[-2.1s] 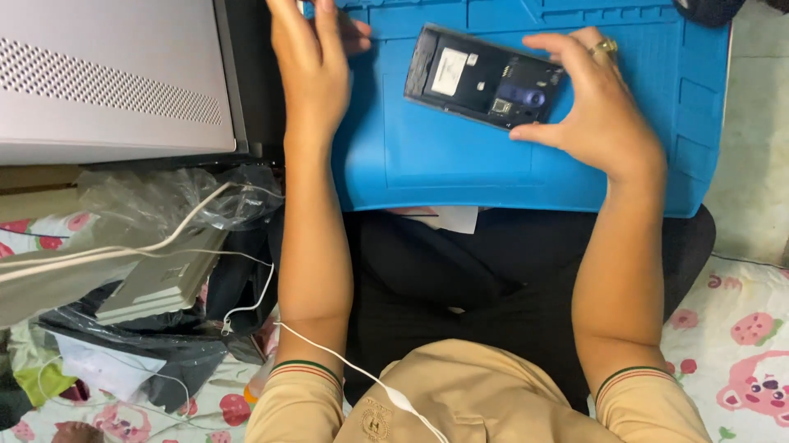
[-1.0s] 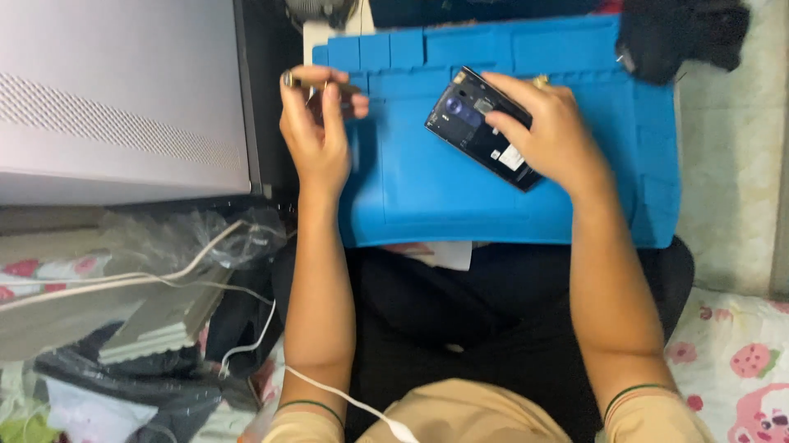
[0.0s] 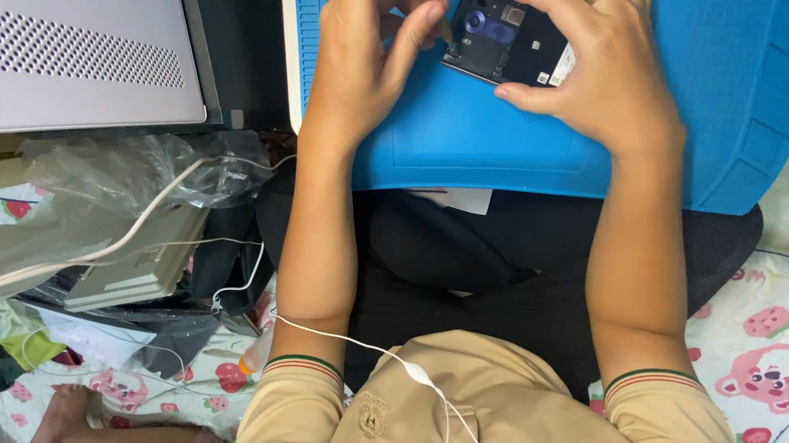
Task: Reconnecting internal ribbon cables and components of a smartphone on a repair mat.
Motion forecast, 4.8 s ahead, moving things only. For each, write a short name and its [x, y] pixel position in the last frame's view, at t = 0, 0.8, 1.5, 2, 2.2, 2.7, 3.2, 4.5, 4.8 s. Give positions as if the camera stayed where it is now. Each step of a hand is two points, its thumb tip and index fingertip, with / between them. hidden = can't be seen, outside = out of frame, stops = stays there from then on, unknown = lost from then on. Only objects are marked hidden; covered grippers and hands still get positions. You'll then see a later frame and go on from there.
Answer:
brass precision screwdriver: [438, 20] [475, 32] [511, 45] [513, 33] [488, 9] outside outside outside outside
left hand: [434, 8]/[421, 1] [507, 60]/[558, 26] [519, 52]/outside [508, 54]/outside [493, 43]/outside outside outside [390, 1]/outside outside
right hand: [504, 88]/outside [502, 84]/outside [499, 90]/[520, 19] [499, 90]/[519, 19] [499, 76]/[512, 8] [500, 66]/[512, 6] [503, 65]/[512, 6] [499, 63]/outside [500, 65]/outside

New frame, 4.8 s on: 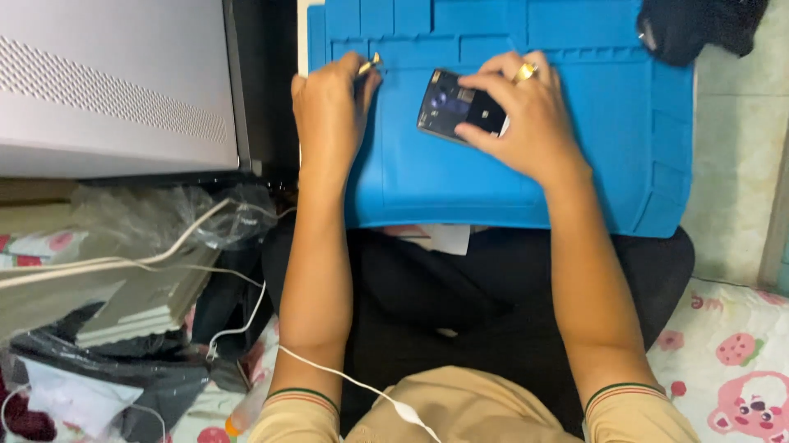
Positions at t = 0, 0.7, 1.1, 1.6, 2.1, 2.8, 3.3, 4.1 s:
black smartphone with back cover off: [482, 116] [482, 116] [474, 117] stops
brass precision screwdriver: [365, 68] [337, 51] [324, 53] [368, 69] [434, 83] [465, 99] [464, 94] [340, 45]
left hand: [375, 72]/[364, 73] [349, 44]/[348, 56] [330, 42]/[354, 44] [392, 76]/[392, 71] [450, 102]/[432, 68] [467, 109]/[484, 67] [461, 106]/[480, 62] [358, 55]/[352, 45]
right hand: [461, 129]/[464, 81] [458, 153]/[459, 83] [453, 157]/[452, 94] [448, 158]/[459, 86] [446, 160]/[459, 90] [450, 155]/[463, 101] [450, 156]/[464, 100] [451, 159]/[454, 88]

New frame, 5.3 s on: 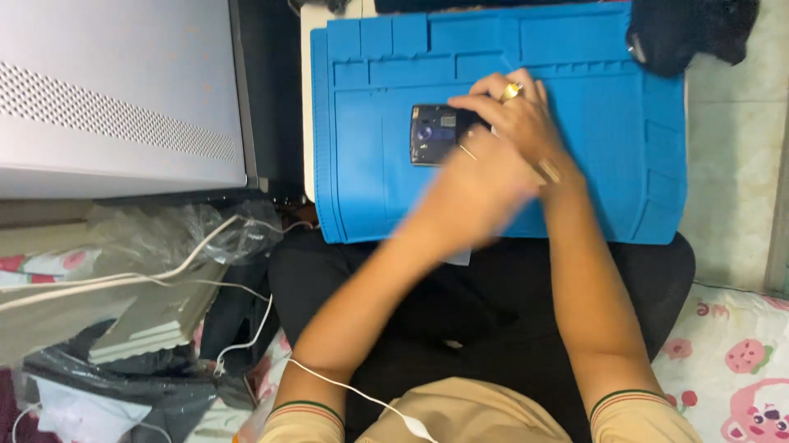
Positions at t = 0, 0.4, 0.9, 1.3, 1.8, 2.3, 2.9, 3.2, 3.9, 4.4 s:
brass precision screwdriver: [533, 165] [594, 264] [658, 369] [658, 364] [659, 370] [658, 375] [654, 367] stops
left hand: [532, 179]/[533, 185] [644, 359]/[634, 354] [645, 356]/[628, 359] [646, 353]/[632, 349] [652, 359]/[634, 356] [636, 351]/[628, 360] [634, 352]/[630, 349] [640, 349]/[628, 345] [634, 345]/[627, 341] [633, 346]/[623, 347]
right hand: [466, 124]/[451, 99] [450, 168]/[454, 99] stops

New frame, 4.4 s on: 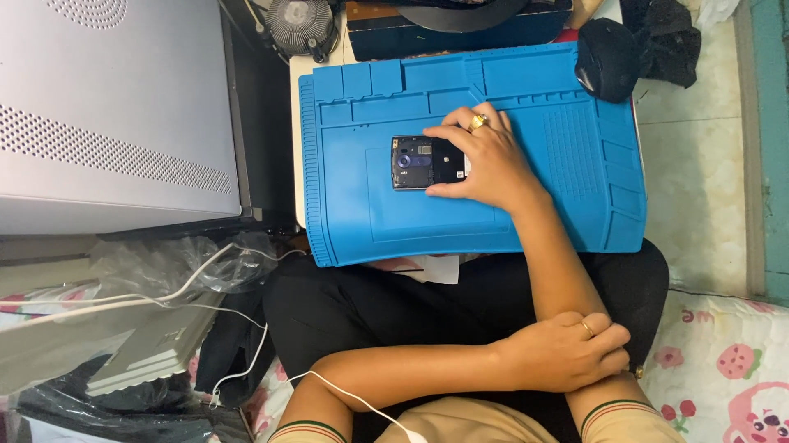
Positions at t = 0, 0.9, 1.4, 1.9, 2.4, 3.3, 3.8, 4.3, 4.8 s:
brass precision screwdriver: [634, 370] [629, 366] [629, 366] [614, 317] [625, 366] [390, 127] [400, 120] [419, 122] [429, 123]
left hand: [612, 353]/[604, 355] [617, 357]/[600, 353] [621, 361]/[602, 351] [599, 311]/[594, 309] [620, 370]/[599, 350] [395, 121]/[381, 113] [412, 124]/[398, 99] [421, 132]/[427, 100] [430, 135]/[441, 95]

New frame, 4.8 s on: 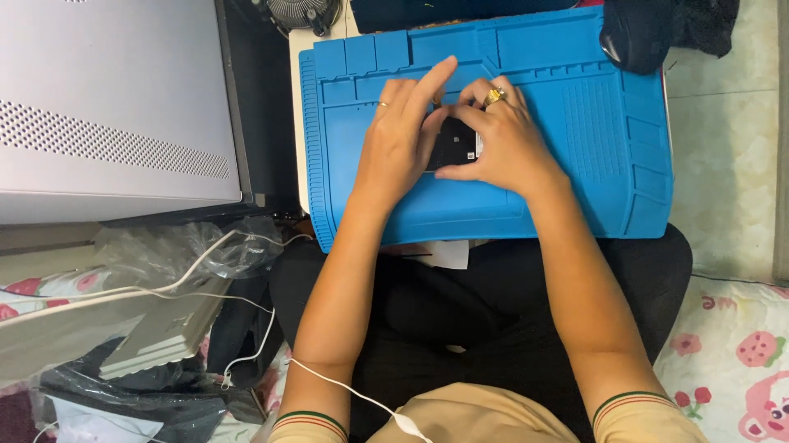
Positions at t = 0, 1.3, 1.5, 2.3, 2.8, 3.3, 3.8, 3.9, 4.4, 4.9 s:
brass precision screwdriver: [438, 97] [404, 92] [323, 82] [303, 97] [300, 90] [301, 80] [295, 77] [293, 76] [290, 74] [325, 76]
left hand: [439, 110]/[451, 65] [419, 107]/[381, 53] [338, 89]/[332, 81] [291, 87]/[286, 80] [309, 89]/[304, 85] [314, 83]/[310, 84] [310, 82]/[307, 80] [307, 80]/[304, 78] [307, 77]/[299, 71] [349, 87]/[334, 76]

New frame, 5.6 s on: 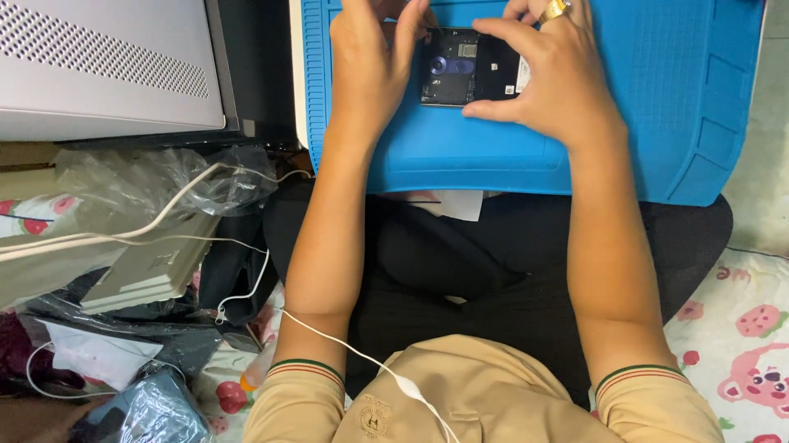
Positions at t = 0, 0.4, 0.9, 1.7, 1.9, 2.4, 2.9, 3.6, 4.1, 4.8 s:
brass precision screwdriver: [414, 15] [409, 9] [412, 10] [416, 12] [418, 14] outside outside outside outside hidden
left hand: [422, 3]/outside outside outside [410, 1]/outside [416, 2]/outside [438, 9]/outside [429, 8]/outside [440, 13]/outside outside outside
right hand: [465, 110]/[479, 24] [466, 112]/[489, 10] [467, 119]/[491, 10] [467, 114]/[481, 24] stops

